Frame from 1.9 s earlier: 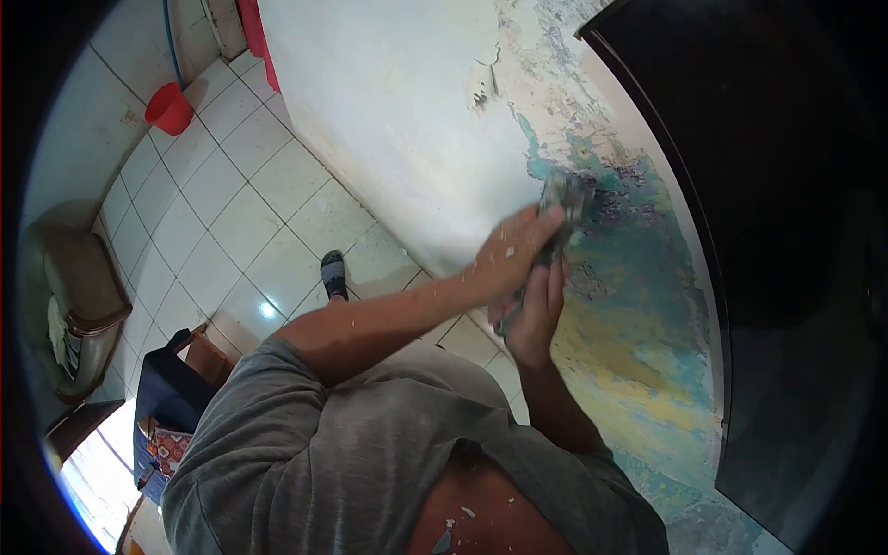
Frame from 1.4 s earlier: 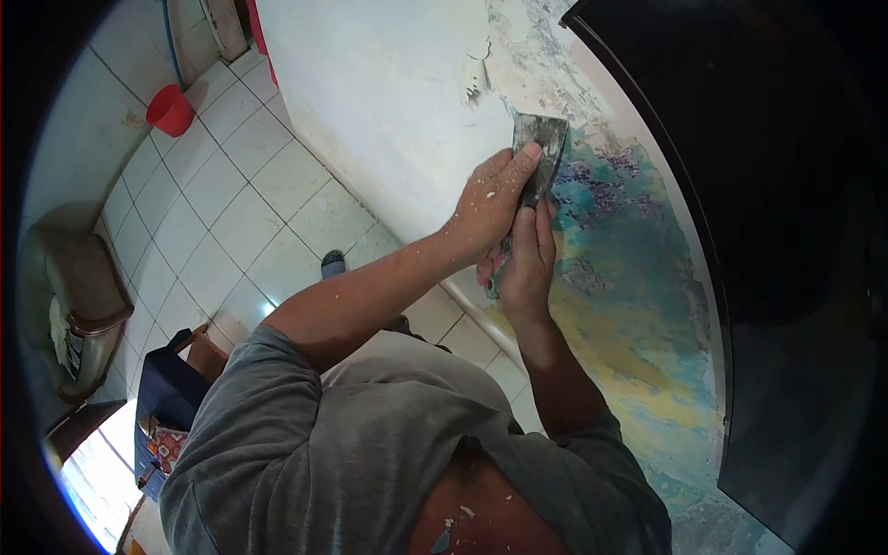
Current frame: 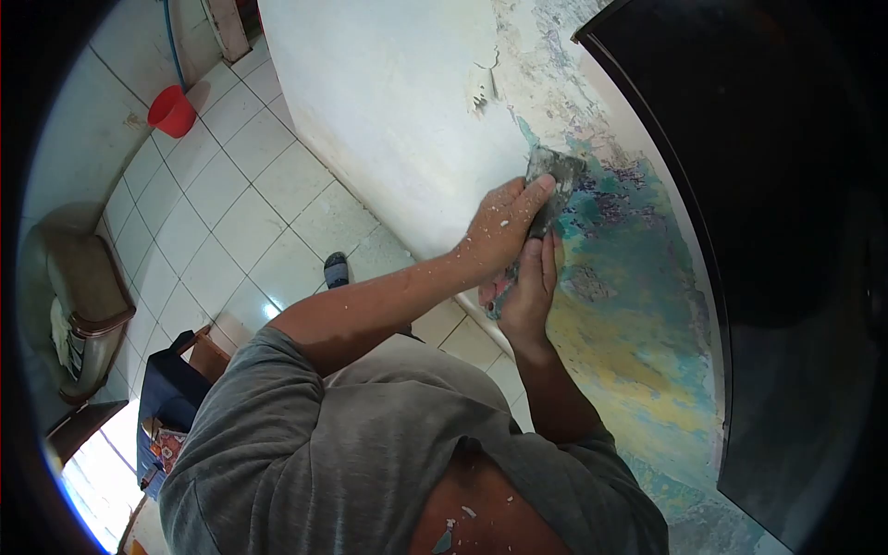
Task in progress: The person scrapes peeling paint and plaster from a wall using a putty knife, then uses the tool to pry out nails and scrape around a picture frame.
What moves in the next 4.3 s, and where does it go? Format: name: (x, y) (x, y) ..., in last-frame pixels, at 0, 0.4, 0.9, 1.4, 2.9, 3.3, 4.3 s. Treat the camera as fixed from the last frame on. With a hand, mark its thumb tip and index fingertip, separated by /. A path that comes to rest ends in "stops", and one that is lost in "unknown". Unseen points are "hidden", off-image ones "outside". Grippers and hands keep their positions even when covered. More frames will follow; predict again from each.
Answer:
metal putty knife: (541, 222) (537, 222) (533, 176) (530, 236) (552, 249) (548, 248) (544, 216)
left hand: (545, 183)/(538, 211) (540, 182)/(537, 207) (534, 123)/(540, 165) (528, 181)/(553, 216) (558, 187)/(569, 232) (558, 179)/(567, 225) (540, 145)/(551, 210)
right hand: (534, 241)/(525, 211) (528, 238)/(521, 207) (525, 195)/(513, 171) (519, 294)/(558, 232) (550, 302)/(570, 250) (546, 287)/(569, 238) (550, 264)/(569, 213)

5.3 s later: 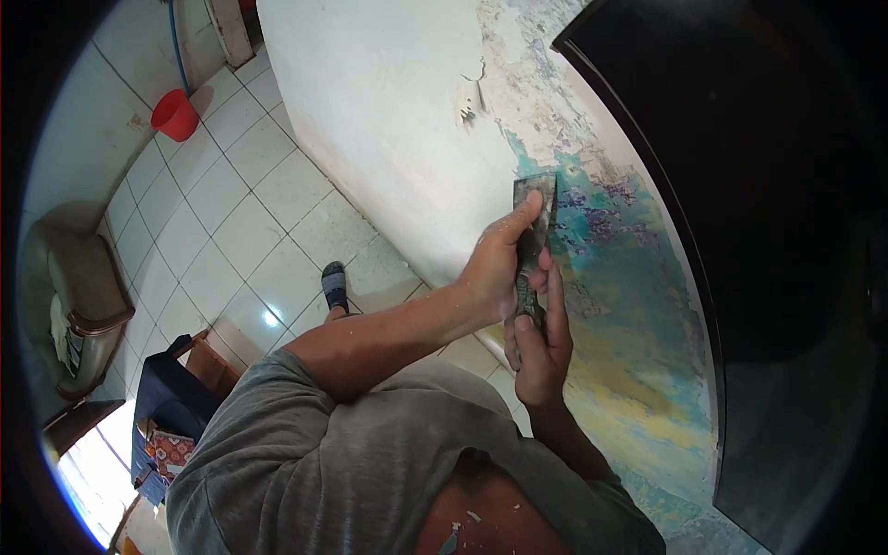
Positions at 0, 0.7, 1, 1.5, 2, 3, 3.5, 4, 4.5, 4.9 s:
metal putty knife: (529, 253) (527, 256) (526, 259) (521, 240) (533, 264) (522, 244) (513, 236) (521, 231) (513, 227) (509, 236)
left hand: (532, 188)/(543, 244) (524, 180)/(538, 228) (533, 192)/(540, 246) (516, 168)/(533, 220) (536, 184)/(545, 238) (521, 187)/(531, 241) (512, 176)/(527, 214) (519, 176)/(535, 210) (505, 156)/(522, 205) (507, 168)/(521, 217)
right hand: (523, 310)/(546, 255) (521, 309)/(543, 258) (516, 308)/(542, 256) (511, 295)/(534, 245) (523, 304)/(550, 254) (522, 297)/(542, 239) (511, 293)/(534, 239) (521, 288)/(545, 237) (510, 276)/(530, 224) (504, 290)/(531, 232)

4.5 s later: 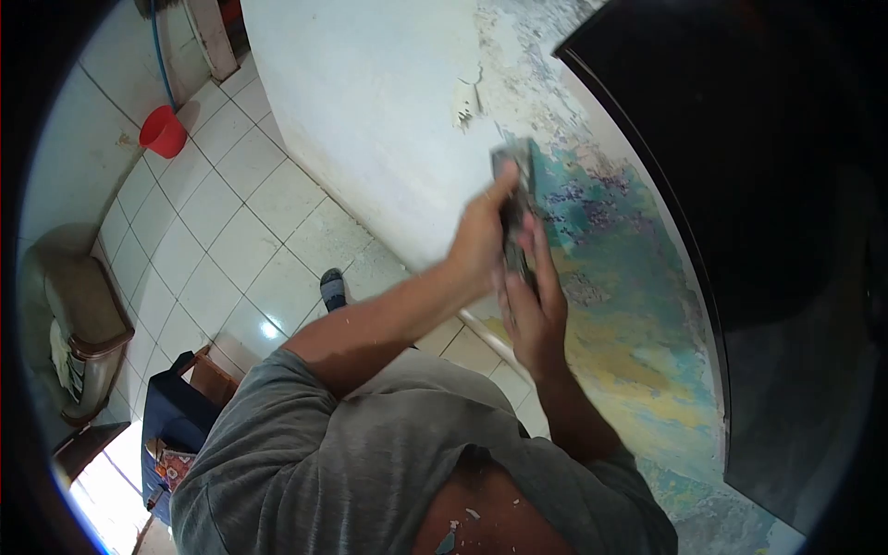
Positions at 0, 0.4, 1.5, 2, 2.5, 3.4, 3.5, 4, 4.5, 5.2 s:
metal putty knife: (515, 222) (512, 231) (505, 208) (483, 169) (510, 225) (512, 213) (507, 177) (511, 202) (519, 229) (506, 217)
left hand: (503, 155)/(523, 201) (506, 167)/(522, 213) (495, 145)/(513, 187) (469, 109)/(486, 159) (507, 164)/(526, 196) (512, 154)/(522, 193) (505, 120)/(516, 163) (507, 140)/(526, 182) (522, 171)/(528, 203) (504, 142)/(526, 183)
right hand: (515, 269)/(530, 218) (511, 283)/(533, 226) (507, 270)/(525, 220) (490, 226)/(509, 169) (507, 275)/(527, 227) (508, 262)/(524, 215) (508, 227)/(524, 175) (507, 254)/(524, 204) (512, 275)/(534, 230) (502, 271)/(522, 224)

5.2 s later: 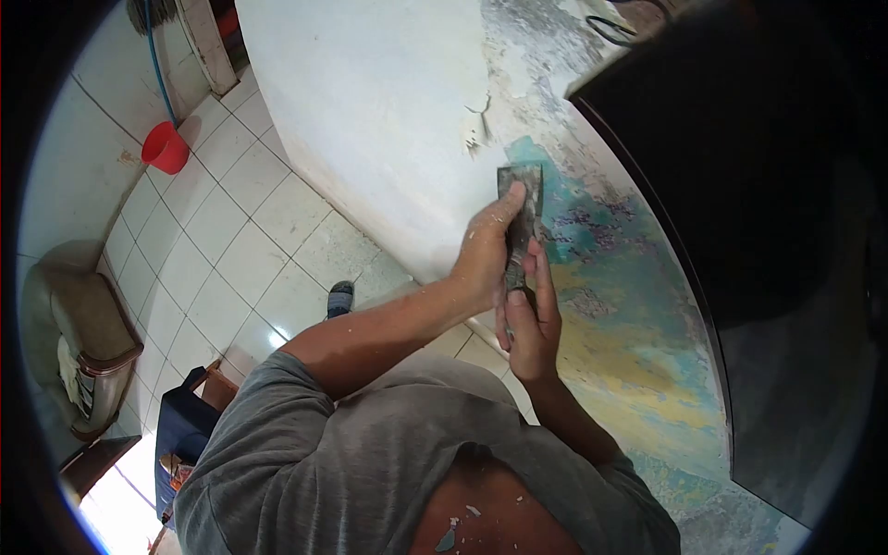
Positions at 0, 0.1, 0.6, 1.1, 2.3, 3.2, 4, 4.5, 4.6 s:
metal putty knife: (518, 243) (513, 214) (512, 213) (530, 237) (500, 166) (510, 197) (498, 168) (478, 141) (472, 157)
left hand: (515, 171)/(536, 211) (498, 144)/(524, 184) (505, 159)/(522, 199) (522, 173)/(541, 219) (481, 97)/(512, 138) (497, 120)/(526, 163) (484, 94)/(514, 135) (463, 78)/(480, 122) (472, 108)/(472, 150)
right hand: (514, 294)/(532, 247) (517, 258)/(532, 210) (515, 269)/(537, 214) (526, 279)/(547, 224) (502, 220)/(520, 162) (504, 254)/(527, 195) (495, 235)/(516, 170) (467, 223)/(512, 164) (458, 233)/(499, 168)

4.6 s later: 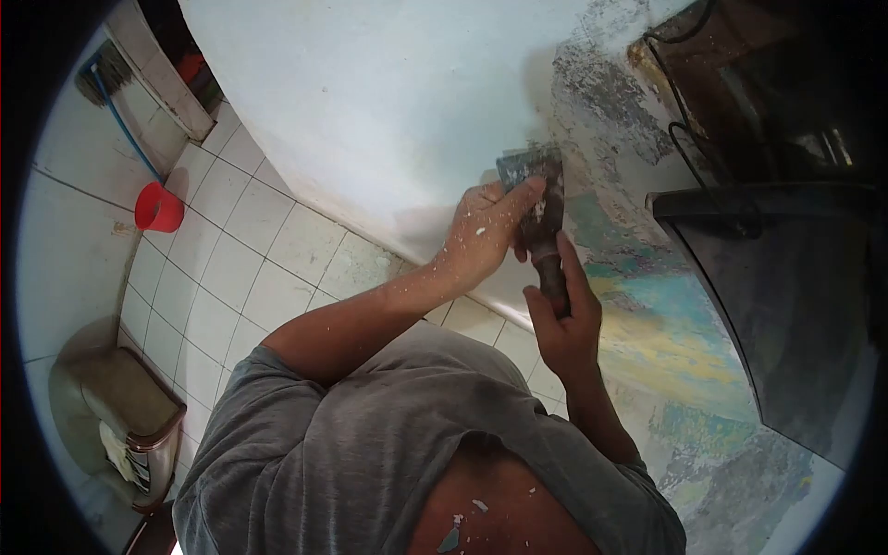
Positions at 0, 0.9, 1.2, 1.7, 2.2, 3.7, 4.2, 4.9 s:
metal putty knife: (541, 225) (488, 238) (473, 210) (438, 182) (416, 187) (425, 203) (428, 205) (446, 206)
left hand: (542, 185)/(536, 213) (515, 182)/(521, 227) (500, 166)/(514, 221) (474, 177)/(451, 212) (453, 198)/(419, 224) (459, 210)/(423, 232) (462, 214)/(437, 227) (482, 219)/(449, 228)
right hand: (535, 292)/(565, 231) (454, 270)/(494, 239) (441, 235)/(481, 209) (416, 184)/(454, 175) (403, 187)/(431, 175) (418, 206)/(439, 199) (417, 208)/(439, 200) (444, 205)/(464, 197)

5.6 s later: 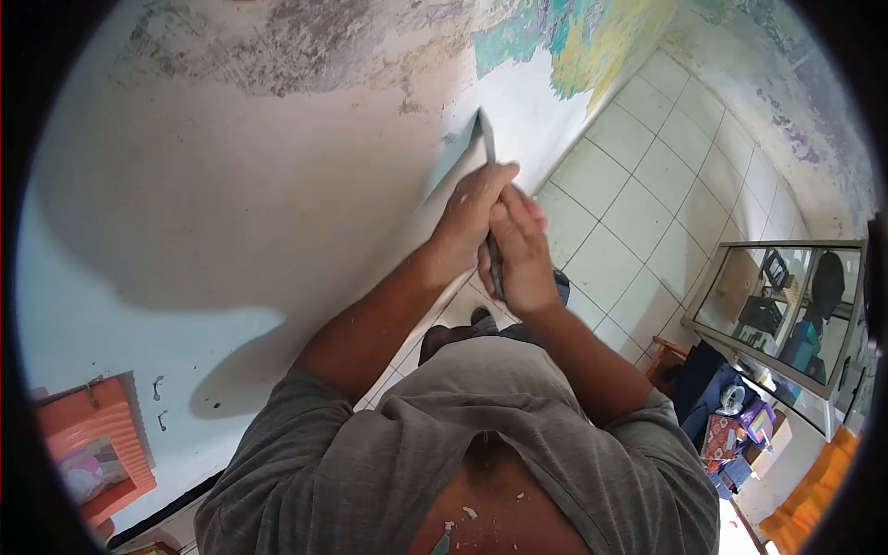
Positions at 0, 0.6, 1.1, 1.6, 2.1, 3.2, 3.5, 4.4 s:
metal putty knife: (493, 198) (534, 158) (565, 217) (549, 242) (583, 59) (535, 82) (555, 49) (614, 48)
left hand: (509, 161)/(521, 207) (551, 119)/(565, 158) (473, 133)/(549, 150) (491, 177)/(498, 194) (284, 298)/(281, 283) (316, 234)/(308, 223) (317, 233)/(306, 220) (318, 233)/(307, 216)
right hand: (500, 203)/(483, 184) (544, 153)/(514, 146) (611, 247)/(553, 223) (572, 258)/(548, 259) (580, 72)/(623, 74) (531, 91)/(565, 73) (548, 58)/(588, 51) (604, 58)/(635, 57)

